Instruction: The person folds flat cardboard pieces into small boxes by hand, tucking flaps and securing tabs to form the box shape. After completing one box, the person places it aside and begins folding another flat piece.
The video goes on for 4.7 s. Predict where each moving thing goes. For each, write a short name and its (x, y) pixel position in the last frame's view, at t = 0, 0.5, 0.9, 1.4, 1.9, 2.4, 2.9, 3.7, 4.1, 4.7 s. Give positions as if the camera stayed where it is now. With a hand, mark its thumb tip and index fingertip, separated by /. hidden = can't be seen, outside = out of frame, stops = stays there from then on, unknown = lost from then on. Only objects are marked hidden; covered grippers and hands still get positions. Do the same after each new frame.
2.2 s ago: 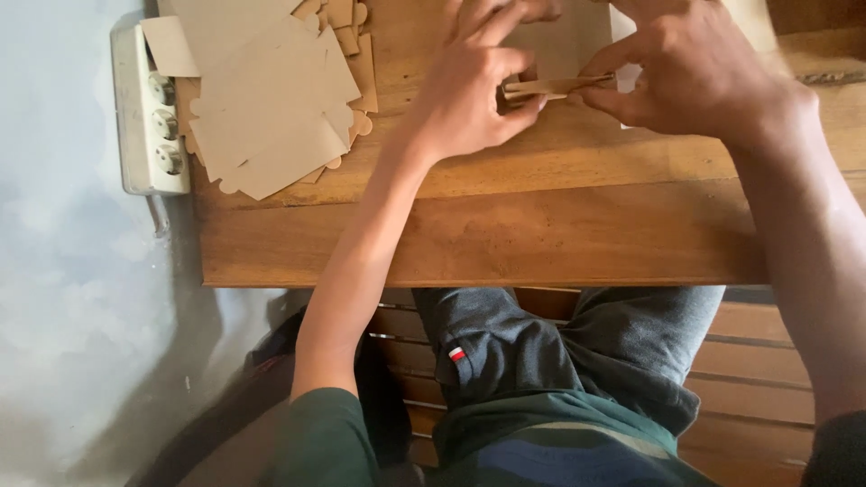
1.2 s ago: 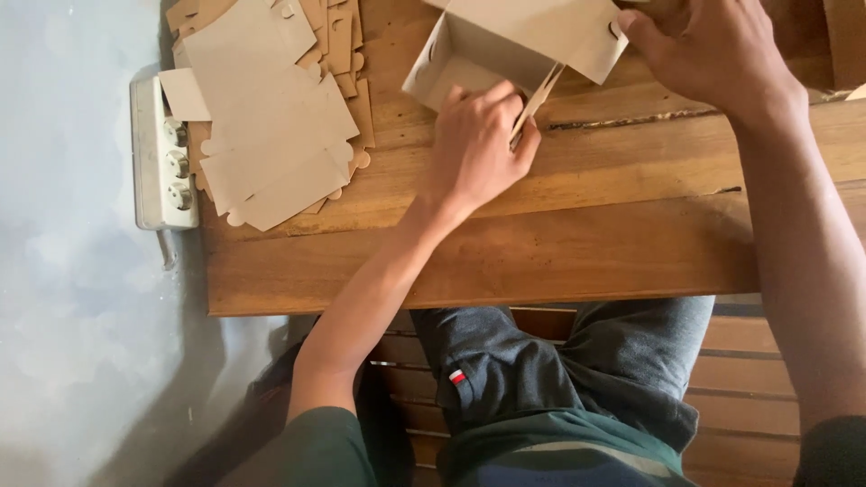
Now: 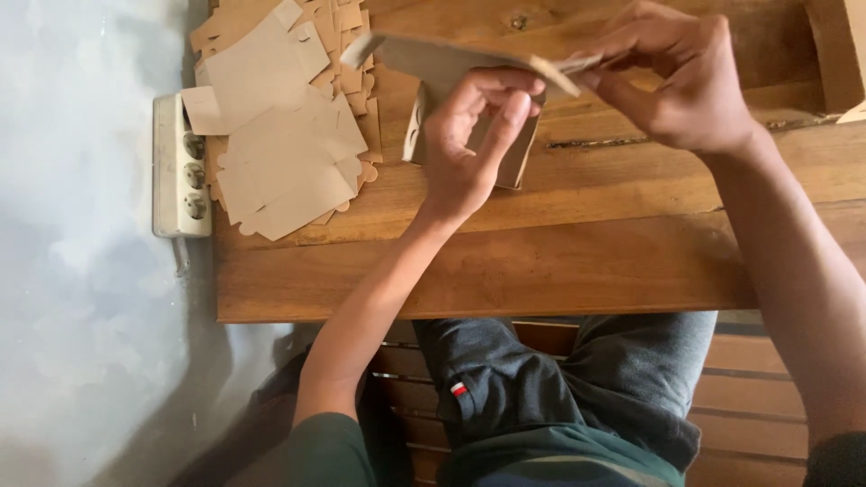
small folded cardboard box: (474, 95) (460, 99) (463, 110) (480, 79) (478, 90) (479, 88) (478, 86) (478, 87) (470, 87) (464, 88)
left hand: (523, 105)/(531, 88) (524, 95)/(501, 102) (538, 110)/(530, 130) (532, 107)/(531, 94) (539, 107)/(539, 96) (540, 106)/(540, 98) (538, 105)/(540, 97) (530, 102)/(532, 95) (526, 99)/(530, 95) (526, 105)/(518, 107)
right hand: (583, 74)/(576, 55) (565, 81)/(558, 72) (578, 76)/(560, 73) (587, 51)/(604, 57) (562, 84)/(572, 68) (562, 76)/(572, 67) (559, 79)/(571, 71) (547, 91)/(558, 78) (548, 83)/(559, 73) (538, 100)/(548, 84)

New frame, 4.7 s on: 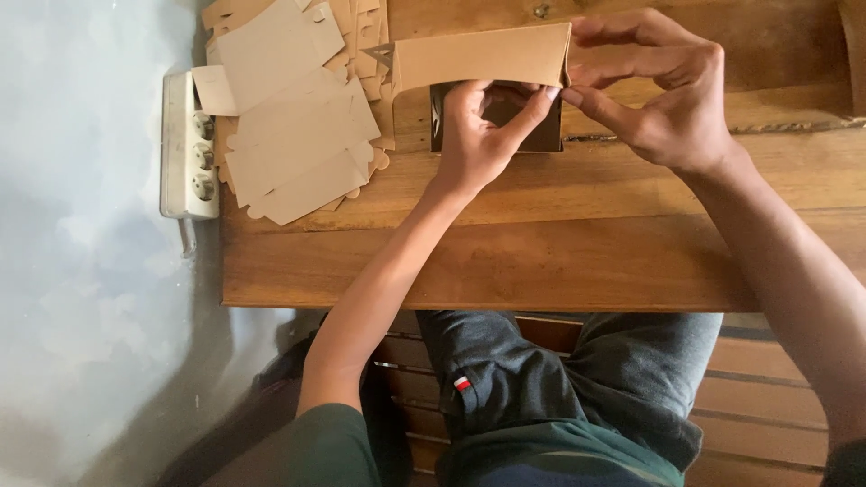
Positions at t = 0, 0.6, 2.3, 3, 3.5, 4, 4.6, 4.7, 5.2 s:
small folded cardboard box: (487, 76) (497, 70) (601, 48) (620, 49) (621, 45) (624, 44) (633, 46) (631, 46) (620, 48)
left hand: (551, 95)/(541, 98) (581, 110)/(574, 94) (507, 56)/(489, 49) (543, 78)/(541, 67) (548, 80)/(543, 72) (548, 81)/(540, 76) (552, 91)/(554, 75) (554, 96)/(556, 75) (514, 58)/(510, 45)
right hand: (562, 91)/(574, 74) (562, 90)/(592, 53) outside/(750, 1) (585, 59)/(595, 62) (572, 67)/(586, 76) (572, 73)/(584, 80) (571, 75)/(584, 79) (570, 76)/(581, 79) (568, 104)/(541, 91)

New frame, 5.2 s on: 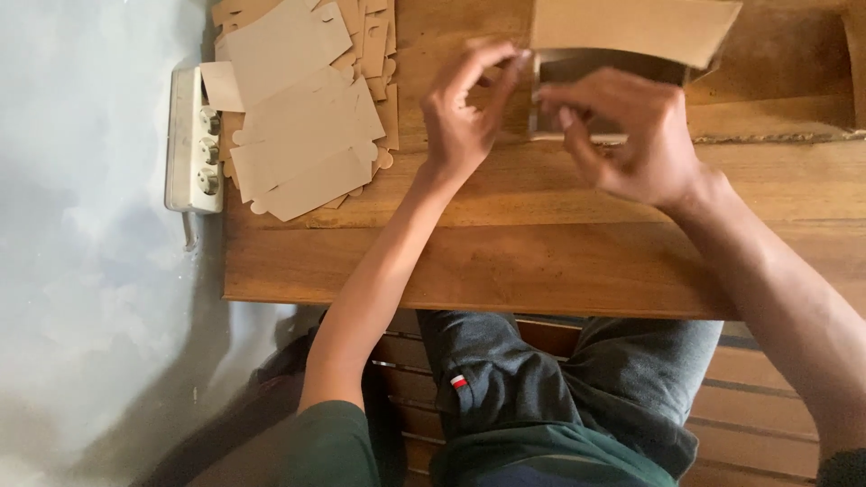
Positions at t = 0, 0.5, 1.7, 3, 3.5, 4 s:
small folded cardboard box: (622, 57) (524, 66) (571, 43) (556, 46) (541, 58) (555, 63)
left hand: (518, 63)/(514, 50) (449, 28)/(444, 20) (577, 129)/(477, 15) (565, 112)/(514, 16) (478, 72)/(435, 8) (561, 104)/(536, 11)
right hand: (570, 110)/(544, 97) (544, 120)/(594, 9) (617, 40)/outside (586, 84)/(592, 46) (573, 128)/(596, 44) (551, 100)/(575, 17)

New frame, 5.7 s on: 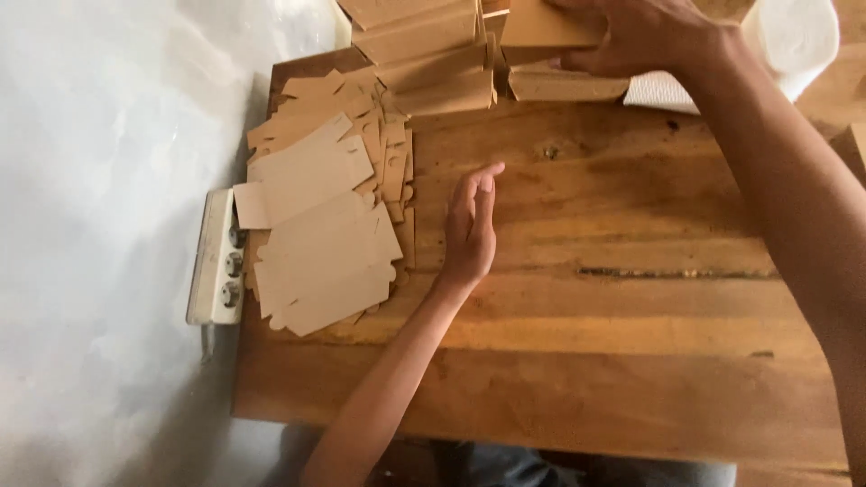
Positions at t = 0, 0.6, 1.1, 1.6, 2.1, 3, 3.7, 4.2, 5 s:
small folded cardboard box: hidden (562, 28) (580, 33) (580, 33) (580, 33) (580, 33) (580, 33) hidden hidden
flat cardboard blank, pale side up: (314, 227) (314, 227) (314, 227) (315, 234) (311, 233) (295, 230) (544, 244) (609, 281) (608, 284)
left hand: (485, 181)/(503, 165) (493, 178)/(510, 171) (493, 189)/(503, 183) (479, 210)/(471, 208) (504, 192)/(501, 176) (496, 177)/(498, 169) (463, 178)/(478, 180) (507, 207)/(497, 226) (576, 289)/(578, 218)

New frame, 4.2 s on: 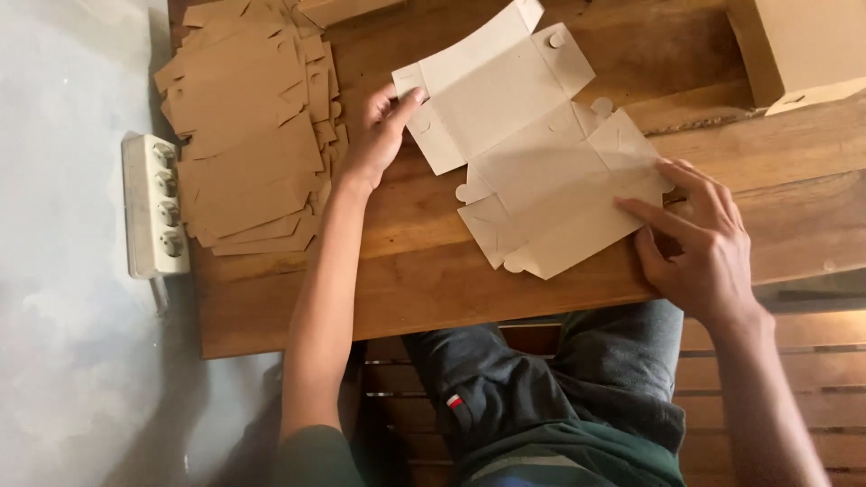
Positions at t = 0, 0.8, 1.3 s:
left hand: (423, 91)/(418, 115) (503, 168)/(497, 99) (505, 186)/(494, 98)
right hand: (650, 223)/(623, 203) (672, 215)/(675, 175) (509, 157)/(499, 84)

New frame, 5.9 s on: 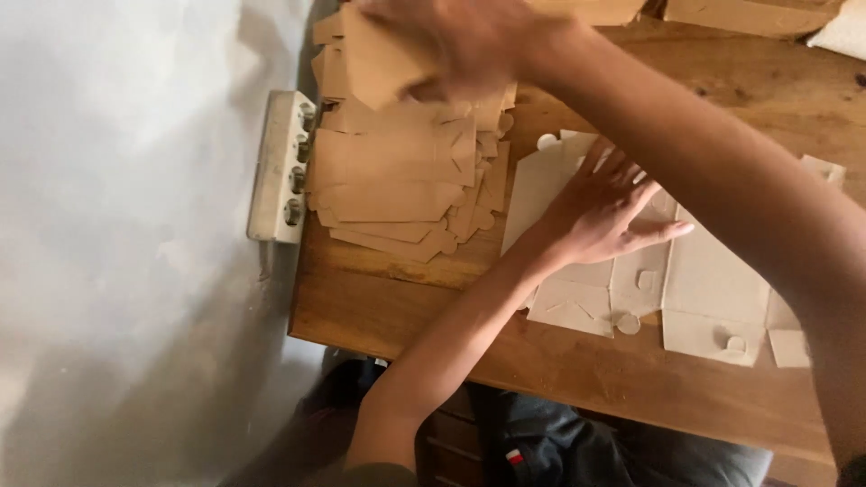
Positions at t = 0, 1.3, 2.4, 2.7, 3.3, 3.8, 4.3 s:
flat cardboard blank, pale side up: (663, 257) (658, 227) (662, 224) (658, 227) (660, 223) (650, 222) (641, 222)
flat brown cardboard blank: (399, 57) (422, 106) stops
left hand: (684, 235)/(683, 141) (671, 240)/(678, 134) (719, 245)/(734, 156) (715, 245)/(732, 158) (734, 254)/(752, 155) (770, 251)/(774, 151) (737, 271)/(769, 161)
right hand: (404, 102)/(364, 1) (781, 191)/(804, 140) (839, 179)/(829, 142) (830, 171)/(824, 135) (767, 213)/(823, 125) (793, 201)/(852, 120) (768, 223)/(820, 137)

